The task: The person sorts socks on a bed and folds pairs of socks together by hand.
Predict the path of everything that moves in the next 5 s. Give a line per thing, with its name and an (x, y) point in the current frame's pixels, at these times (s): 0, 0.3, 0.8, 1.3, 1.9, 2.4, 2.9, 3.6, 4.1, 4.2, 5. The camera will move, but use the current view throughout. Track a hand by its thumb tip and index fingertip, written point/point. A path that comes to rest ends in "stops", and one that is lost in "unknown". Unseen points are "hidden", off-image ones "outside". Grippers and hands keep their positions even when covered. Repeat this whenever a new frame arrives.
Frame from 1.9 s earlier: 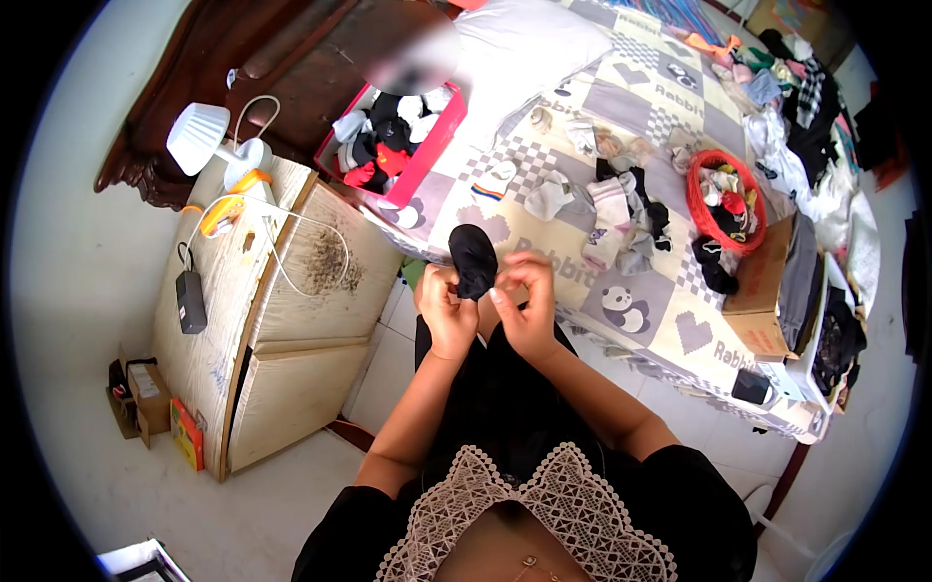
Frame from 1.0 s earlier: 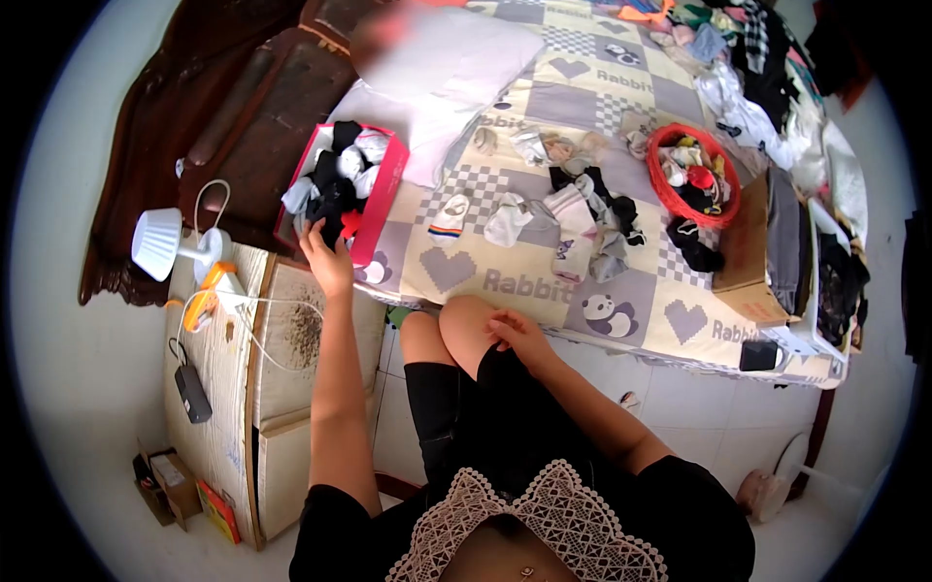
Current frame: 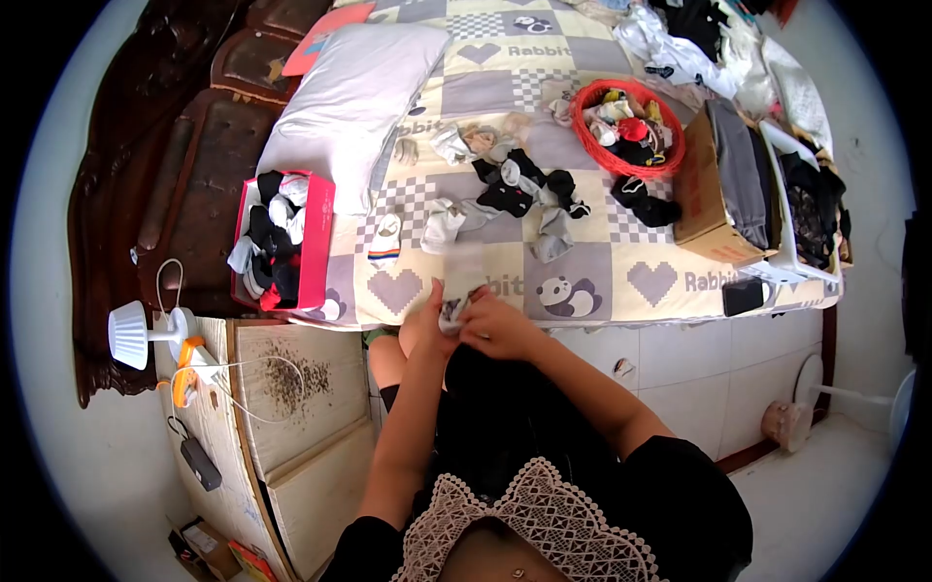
white sock with purple cartoon: (460, 291) (443, 308) (440, 310) (442, 308) (444, 309) (442, 352) (438, 382) (422, 385) (414, 400) (399, 405) (457, 339)
white sock with purple cartoon: (559, 106) (559, 106) (559, 106) (557, 98) (519, 172) (436, 319) (419, 374) (415, 385) (412, 364) (409, 360) (367, 393)
black patterned sock: (505, 198) (505, 198) (477, 192) (485, 220) stops
left hand: (442, 284)/(468, 281) (433, 289)/(448, 281) (416, 286)/(436, 274) (412, 284)/(431, 272) (413, 285)/(434, 270) (397, 352)/(428, 325) (435, 391)/(434, 384) (418, 403)/(425, 391) (380, 420)/(391, 408) (366, 426)/(375, 415) (438, 392)/(440, 390)
right hand: (471, 335)/(467, 326) (501, 244)/(500, 234) (492, 221)/(487, 202) (547, 142)/(555, 126) (529, 184)/(533, 174) (471, 288)/(468, 276) (451, 363)/(450, 342) (425, 300)/(424, 300) (431, 316)/(429, 298) (421, 315)/(423, 294) (435, 313)/(428, 310)

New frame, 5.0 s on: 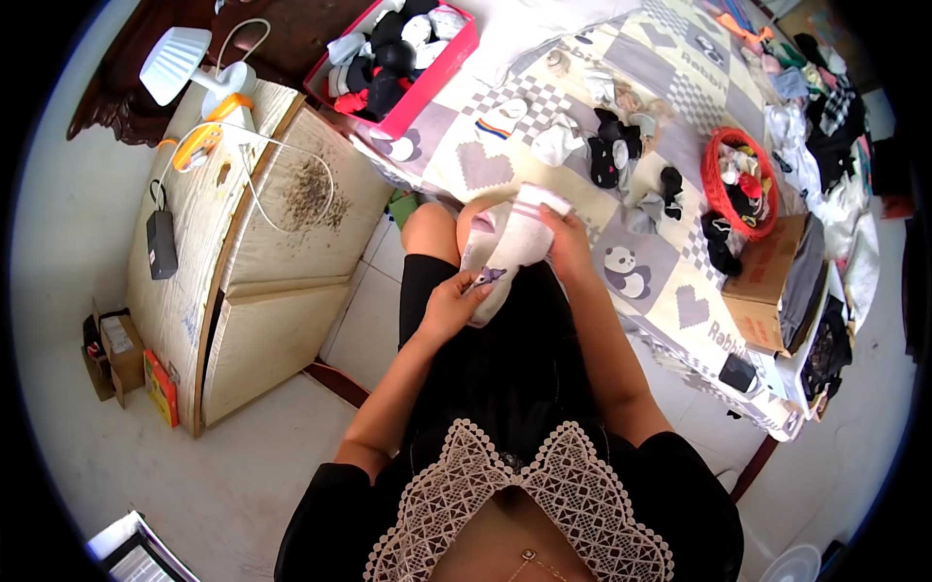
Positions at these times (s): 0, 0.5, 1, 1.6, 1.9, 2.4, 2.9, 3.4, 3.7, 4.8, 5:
white sock with purple cartoon: (513, 247) (527, 236) (498, 230) (502, 229) (505, 229) (501, 243) (521, 258) (505, 264) (507, 247) (509, 255) (513, 257)
white sock with purple cartoon: (482, 237) (482, 237) (482, 237) (494, 235) (498, 235) (498, 249) (523, 262) (509, 270) (510, 252) (514, 260) (517, 262)
left hand: (488, 285)/(486, 284) (477, 276)/(473, 280) (456, 275)/(463, 269) (469, 260)/(458, 250) (471, 267)/(461, 261) (490, 263)/(479, 260) (520, 276)/(511, 263) (456, 211)/(466, 213) (466, 194)/(453, 196) (493, 244)/(480, 245) (496, 247)/(483, 250)
right hand: (541, 207)/(529, 202) (581, 194)/(576, 194) (554, 202)/(544, 199) (537, 195)/(541, 176) (537, 186)/(539, 166) (533, 231)/(540, 221) (525, 229)/(515, 220) (508, 264)/(506, 256) (507, 242)/(507, 228) (527, 278)/(538, 278) (539, 277)/(548, 280)

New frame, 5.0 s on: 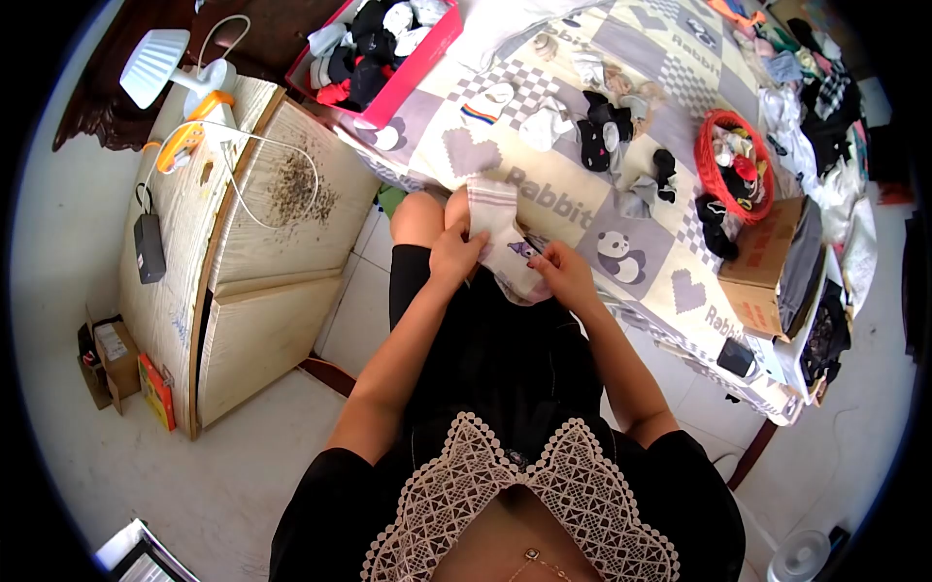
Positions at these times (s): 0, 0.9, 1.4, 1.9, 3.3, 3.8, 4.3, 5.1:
white sock with purple cartoon: (502, 244) (497, 238) (500, 230) (498, 227) (497, 217) (496, 228) (498, 223) (495, 241)
white sock with purple cartoon: (504, 249) (498, 242) (501, 234) (498, 231) (497, 221) (496, 231) (498, 224) (495, 243)
left hand: (485, 234)/(472, 238) (504, 293)/(512, 273) (501, 275)/(497, 258) (497, 269)/(499, 258) (497, 237)/(492, 223) (495, 233)/(477, 224) (494, 233)/(484, 213) (480, 252)/(484, 230)
right hand: (530, 264)/(539, 267) (540, 285)/(527, 273) (519, 252)/(527, 243) (520, 275)/(516, 253) (508, 231)/(508, 215) (497, 243)/(501, 221) (500, 235)/(512, 215) (495, 258)/(508, 233)

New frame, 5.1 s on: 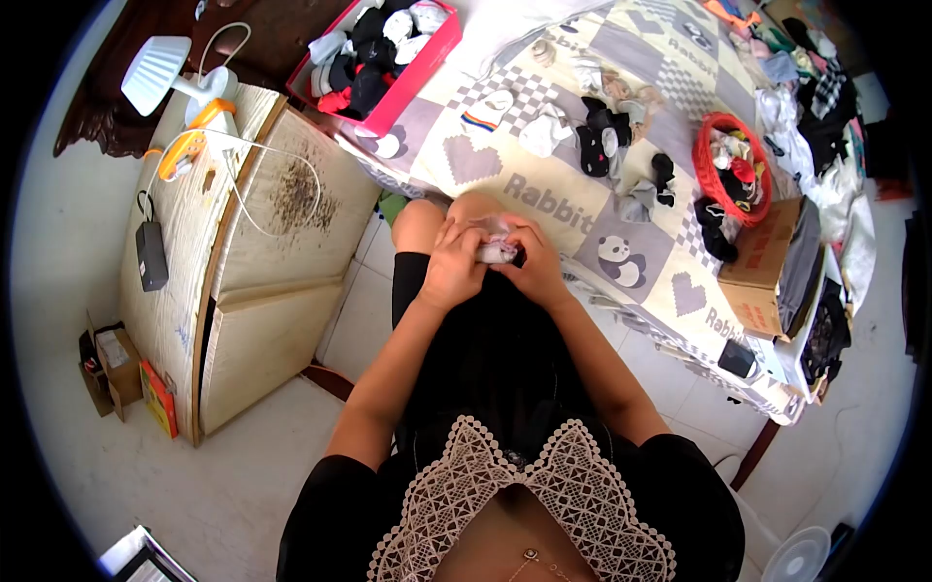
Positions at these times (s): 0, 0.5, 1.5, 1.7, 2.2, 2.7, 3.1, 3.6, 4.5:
white sock with purple cartoon: (497, 247) (507, 256) (521, 254) (514, 242) (524, 223) (569, 215) (728, 197) (761, 158) (761, 158)
white sock with purple cartoon: (497, 250) (507, 256) (521, 254) (514, 242) (524, 223) (569, 215) (728, 197) (761, 158) (761, 158)
left hand: (482, 259)/(486, 237) (506, 265)/(501, 238) (520, 259)/(515, 238) (508, 251)/(503, 227) (508, 227)/(510, 214) (549, 229)/(555, 224) (593, 247)/(605, 228) (584, 253)/(593, 240) (570, 259)/(573, 255)
right hand: (497, 264)/(510, 239) (547, 227)/(510, 229) (534, 222)/(534, 223) (548, 233)/(520, 221) (538, 227)/(547, 223) (574, 222)/(578, 203) (724, 197)/(744, 203) (728, 184)/(739, 178) (695, 210)/(699, 207)

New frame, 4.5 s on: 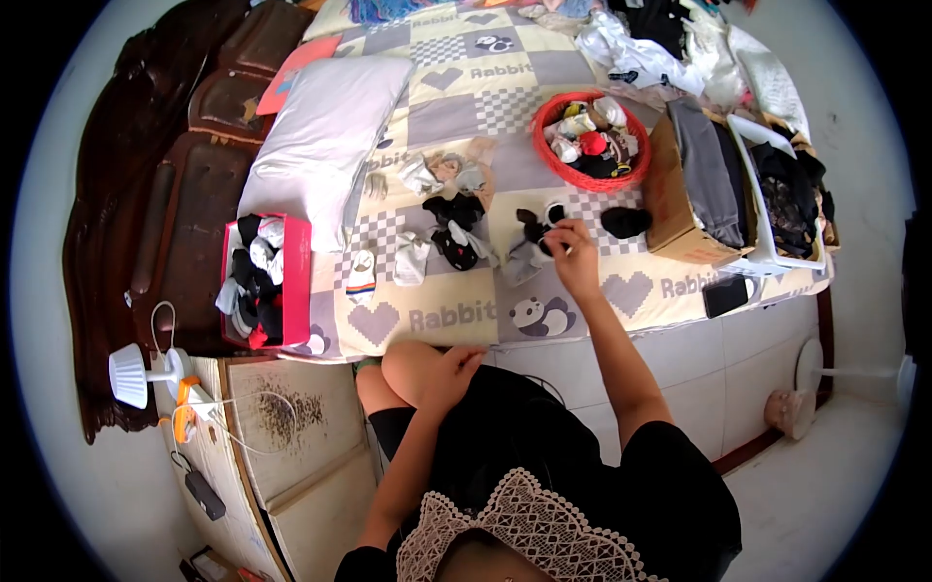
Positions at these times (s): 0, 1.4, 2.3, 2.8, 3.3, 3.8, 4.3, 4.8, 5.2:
dark sock with white frill: (561, 240) (294, 387) (293, 397) (328, 396) (319, 387) (342, 396) (349, 394) (383, 342) (354, 393)
dark sock with white frill: (533, 228) (334, 376) (338, 382) (347, 385) (340, 387) (340, 371) (373, 356) (397, 341) (372, 343)
left hand: (476, 360)/(480, 354) (278, 394)/(276, 357) (264, 415)/(258, 380) (297, 401)/(300, 368) (286, 395)/(296, 376) (310, 384)/(314, 371) (344, 385)/(363, 390) (358, 393)/(367, 398) (345, 395)/(343, 379)
right hand: (550, 241)/(551, 236) (352, 407)/(345, 380) (360, 413)/(355, 393) (355, 381)/(360, 370) (386, 358)/(384, 352) (349, 377)/(357, 379) (337, 375)/(341, 373) (375, 299)/(378, 307) (337, 369)/(346, 372)

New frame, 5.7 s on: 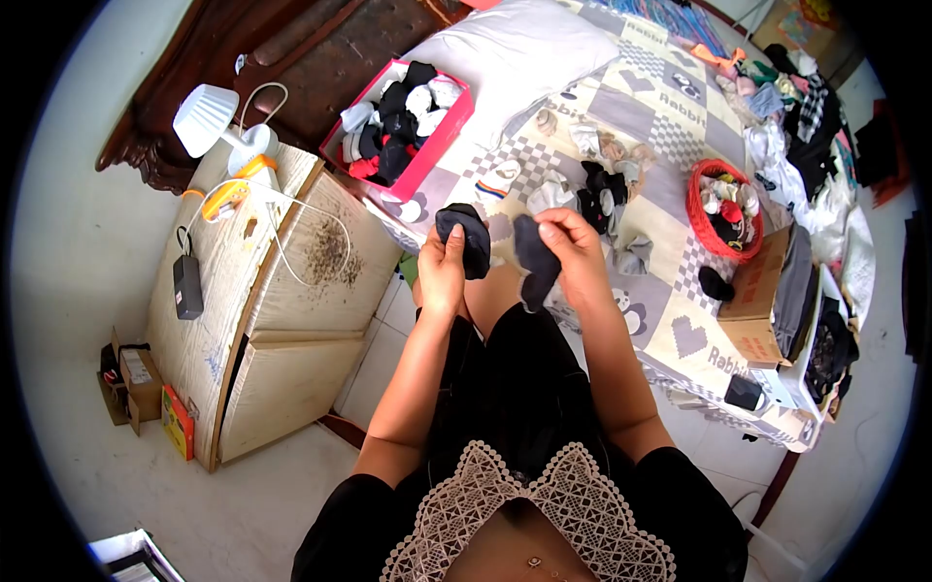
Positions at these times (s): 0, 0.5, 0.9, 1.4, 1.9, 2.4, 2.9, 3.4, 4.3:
dark sock with white frill: (536, 262) (490, 250) (468, 237) (486, 246) (499, 241) (491, 255) (492, 263) (492, 257) (504, 271)
dark sock with white frill: (466, 237) (477, 247) (459, 240) (482, 249) (496, 246) (488, 258) (489, 267) (489, 260) (501, 283)
left hand: (457, 225)/(464, 219) (464, 235)/(485, 228) (428, 215)/(455, 208) (479, 232)/(493, 227) (468, 252)/(504, 287) (491, 277)/(502, 257) (495, 270)/(501, 258) stops
right hand: (540, 227)/(538, 219) (509, 233)/(510, 228) (488, 272)/(500, 240) (516, 248)/(523, 221) (512, 256)/(504, 247) (509, 284)/(516, 262) (514, 293)/(508, 272) (513, 289)/(520, 284) (516, 285)/(518, 269)

